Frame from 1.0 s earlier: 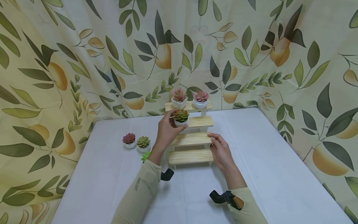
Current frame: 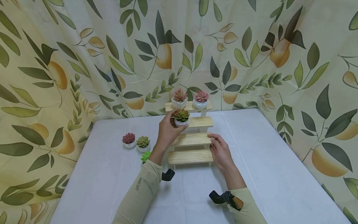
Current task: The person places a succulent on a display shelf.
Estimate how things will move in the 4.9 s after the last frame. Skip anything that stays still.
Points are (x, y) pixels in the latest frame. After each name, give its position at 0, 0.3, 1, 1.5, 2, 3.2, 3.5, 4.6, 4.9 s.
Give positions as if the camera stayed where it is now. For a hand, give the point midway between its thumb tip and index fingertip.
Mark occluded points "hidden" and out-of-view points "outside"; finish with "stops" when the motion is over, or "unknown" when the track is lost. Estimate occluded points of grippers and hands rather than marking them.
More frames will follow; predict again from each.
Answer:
left hand: (189, 117) (189, 117) (182, 120) (173, 126) (170, 131) (162, 144) (161, 146) (158, 155) (157, 156)

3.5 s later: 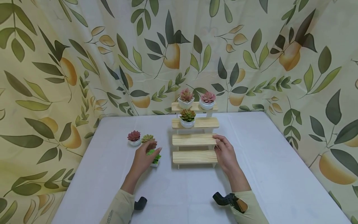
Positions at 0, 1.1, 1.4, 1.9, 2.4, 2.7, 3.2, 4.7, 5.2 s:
bright green succulent in square white pot: (155, 159) (152, 157) (152, 157) (152, 157) (154, 156) (158, 153) (166, 146) (192, 139) (198, 139)
left hand: (166, 145) (163, 154) (162, 155) (162, 157) (163, 155) (167, 152) (174, 146) (197, 140) (202, 139)

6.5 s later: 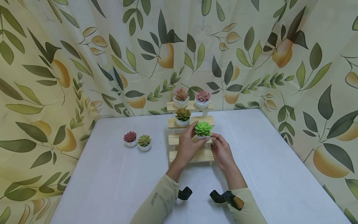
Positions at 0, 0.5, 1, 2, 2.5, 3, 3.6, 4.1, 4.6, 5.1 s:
bright green succulent in square white pot: (204, 131) (206, 125) (206, 121) (206, 117) stops
left hand: (209, 129) (211, 123) (211, 120) (210, 114) (210, 114) (210, 114) (210, 118) (209, 124) (209, 130) (205, 138)

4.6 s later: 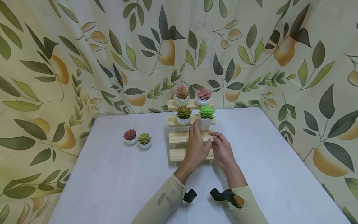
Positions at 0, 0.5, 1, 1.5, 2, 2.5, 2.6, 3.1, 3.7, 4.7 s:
left hand: (210, 128) (206, 136) (193, 139) (181, 141) (164, 141) (149, 139) (147, 139) (147, 138) (149, 138) (152, 138)

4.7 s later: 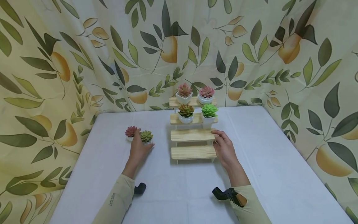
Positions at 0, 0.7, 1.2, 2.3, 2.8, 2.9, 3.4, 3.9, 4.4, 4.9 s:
pale olive succulent in round white pot: (146, 138) (147, 138) (147, 138) (152, 132) (158, 131) (160, 131) (166, 131) (171, 131) (177, 131) (183, 131)
left hand: (153, 136) (154, 138) (155, 139) (161, 132) (167, 131) (168, 131) (174, 131) (179, 132) (184, 132) (190, 132)

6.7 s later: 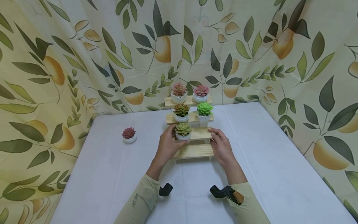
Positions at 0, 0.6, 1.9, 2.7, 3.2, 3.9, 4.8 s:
left hand: (190, 132) (188, 135) (154, 138) (134, 139) (133, 136) (135, 134) (137, 135)

